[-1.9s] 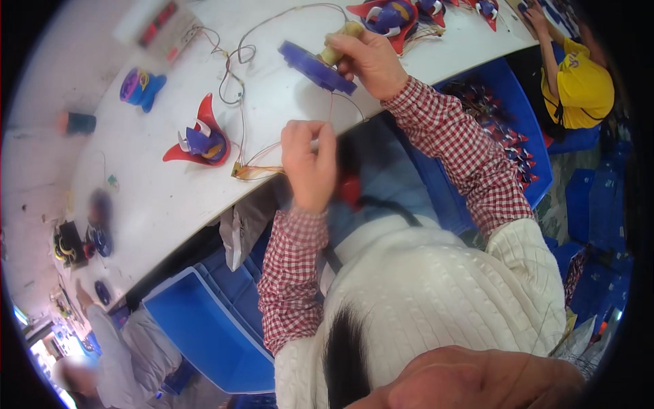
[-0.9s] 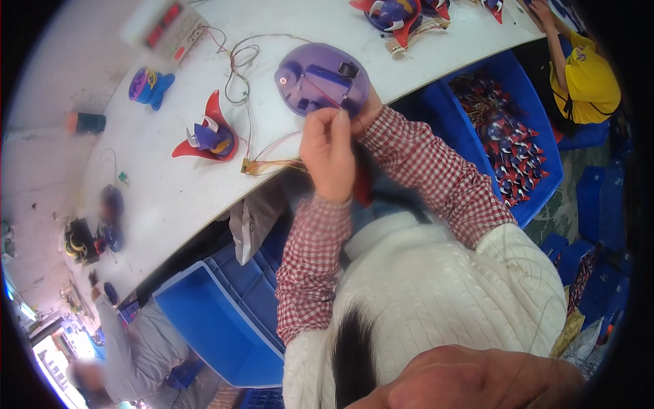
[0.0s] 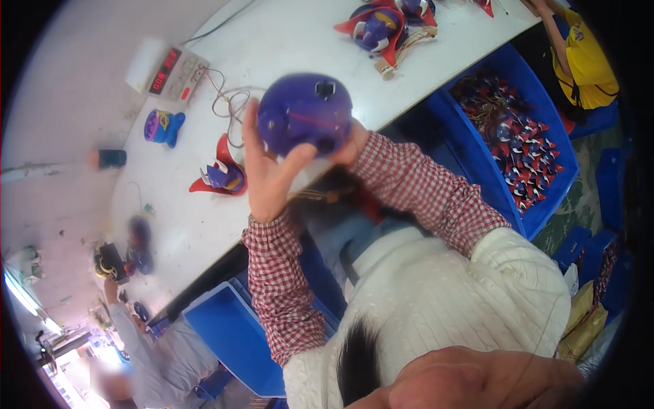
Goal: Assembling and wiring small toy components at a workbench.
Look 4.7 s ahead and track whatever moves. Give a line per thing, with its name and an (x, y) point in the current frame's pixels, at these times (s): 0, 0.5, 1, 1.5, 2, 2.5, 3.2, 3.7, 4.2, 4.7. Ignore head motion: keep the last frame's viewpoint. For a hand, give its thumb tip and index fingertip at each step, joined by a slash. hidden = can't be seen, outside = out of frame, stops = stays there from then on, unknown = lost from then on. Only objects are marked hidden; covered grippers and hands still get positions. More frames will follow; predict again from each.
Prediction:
round purple toy base: (305, 115) (289, 103) (275, 91) (269, 92) (274, 91) (260, 94) (267, 96) (283, 92) (300, 97) (314, 76)
small circuit boards with thin wires: (307, 194) (307, 194) (312, 192) (314, 187) (305, 180) (307, 181) (307, 179) (307, 185) stops
left hand: (299, 139)/(255, 109) (282, 112)/(265, 96) (271, 94)/(263, 89) (260, 90)/(253, 89) (259, 84)/(256, 84) (245, 88)/(242, 86) (253, 91)/(248, 88) (270, 96)/(259, 84) (285, 105)/(270, 85) (281, 210)/(256, 203)
right hand: (316, 100)/(292, 99) (303, 85)/(285, 91) (305, 113)/(306, 97) (316, 101)/(316, 100) (322, 95)/(322, 94) (316, 102)/(312, 100) (314, 111)/(311, 109) (336, 107)/(327, 114) (317, 88)/(309, 81) (330, 84)/(313, 71)

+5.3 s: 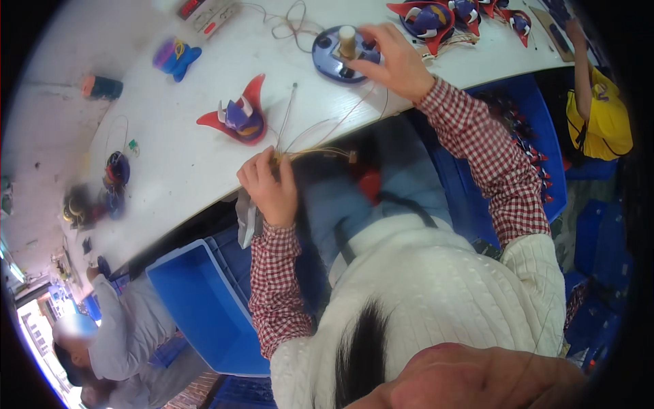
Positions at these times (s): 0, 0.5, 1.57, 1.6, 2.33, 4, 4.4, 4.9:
wired tan test plug with handle: (347, 44) (345, 45) (349, 58) stops
small circuit boards with thin wires: (280, 157) (294, 156) (285, 156) (285, 156) (278, 156) (282, 156) (277, 154) (271, 157)
left hand: (286, 161)/(272, 148) (300, 158)/(288, 145) (278, 157)/(272, 157) (278, 156)/(272, 157) (271, 152)/(265, 154) (274, 158)/(263, 153) (351, 192)/(338, 182) (346, 187)/(343, 183)
right hand: (355, 59)/(358, 32) (336, 52)/(345, 38) (352, 168)/(345, 156) (351, 167)/(344, 157) (347, 179)/(341, 182) (329, 183)/(326, 179) (333, 183)/(326, 176) (336, 184)/(328, 177)

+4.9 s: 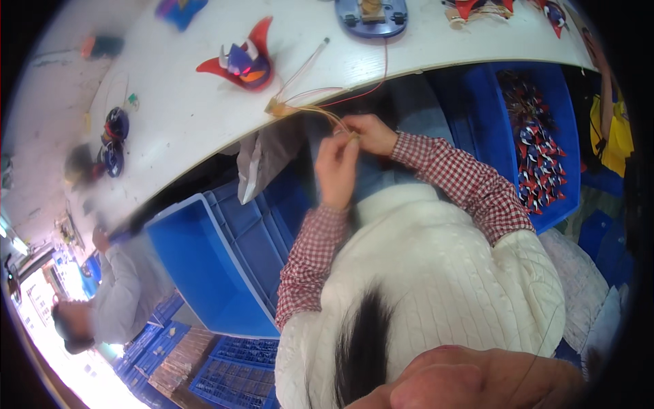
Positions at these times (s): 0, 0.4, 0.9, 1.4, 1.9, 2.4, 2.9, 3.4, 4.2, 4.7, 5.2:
wired tan test plug with handle: (371, 8) (371, 8) (371, 8) (371, 8) (371, 8) (371, 8) (371, 8) (371, 8) outside outside outside
small circuit boards with thin wires: (278, 108) (282, 106) (283, 105) (282, 104) (276, 109) (277, 115) (278, 117) (281, 119) hidden hidden (285, 124)
left hand: (357, 146)/(354, 141) (356, 144)/(353, 142) (356, 145)/(354, 141) (356, 145)/(355, 142) (349, 142)/(352, 143) (349, 141)/(353, 145) (349, 140)/(354, 142) (352, 137)/(358, 140) (391, 43)/(350, 0) (393, 41)/outside (257, 85)/(202, 92)
right hand: (346, 142)/(338, 134) (346, 141)/(338, 133) (348, 142)/(338, 133) (347, 142)/(337, 132) (371, 136)/(365, 126) (365, 141)/(359, 138) (364, 140)/(362, 138) (368, 136)/(366, 134) (357, 12)/outside outside outside

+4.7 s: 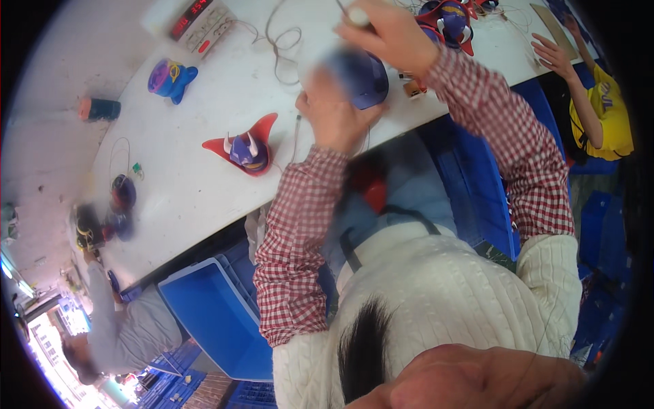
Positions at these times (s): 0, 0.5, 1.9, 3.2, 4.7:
round purple toy base: (358, 79) (353, 80) (552, 59) hidden hidden
purple horned toy head with red collar: (246, 150) (246, 150) (550, 68) outside hidden
wired tan test plug with handle: (357, 19) (342, 23) stops
purple horned toy head with red collar: hidden hidden hidden (569, 61) (311, 141)
left hand: (376, 103)/(335, 66) (258, 160)/(207, 167) (556, 100)/(537, 53) (555, 81)/(552, 72) (319, 158)/(309, 115)
right hand: (344, 36)/(348, 24) (342, 28)/(351, 27) (569, 56)/(568, 54) (557, 45)/(546, 43) (393, 57)/(387, 58)

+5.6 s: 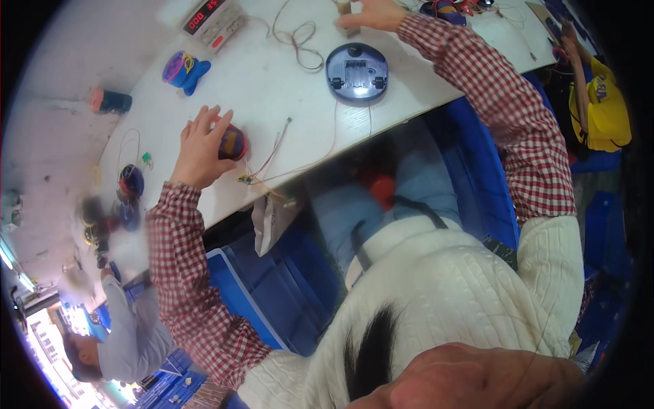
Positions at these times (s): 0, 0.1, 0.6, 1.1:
wired tan test plug with handle: (346, 17) (357, 19) (362, 48) (356, 76)
purple horned toy head with red collar: (231, 143) (237, 138) (235, 160) (235, 160)
left hand: (232, 149)/(232, 112) (244, 132)/(241, 97) (330, 75)/(323, 75) (327, 82)/(320, 78)
right hand: (344, 18)/(353, 13) (344, 15)/(354, 18) (352, 53)/(358, 43) (350, 78)/(351, 67)

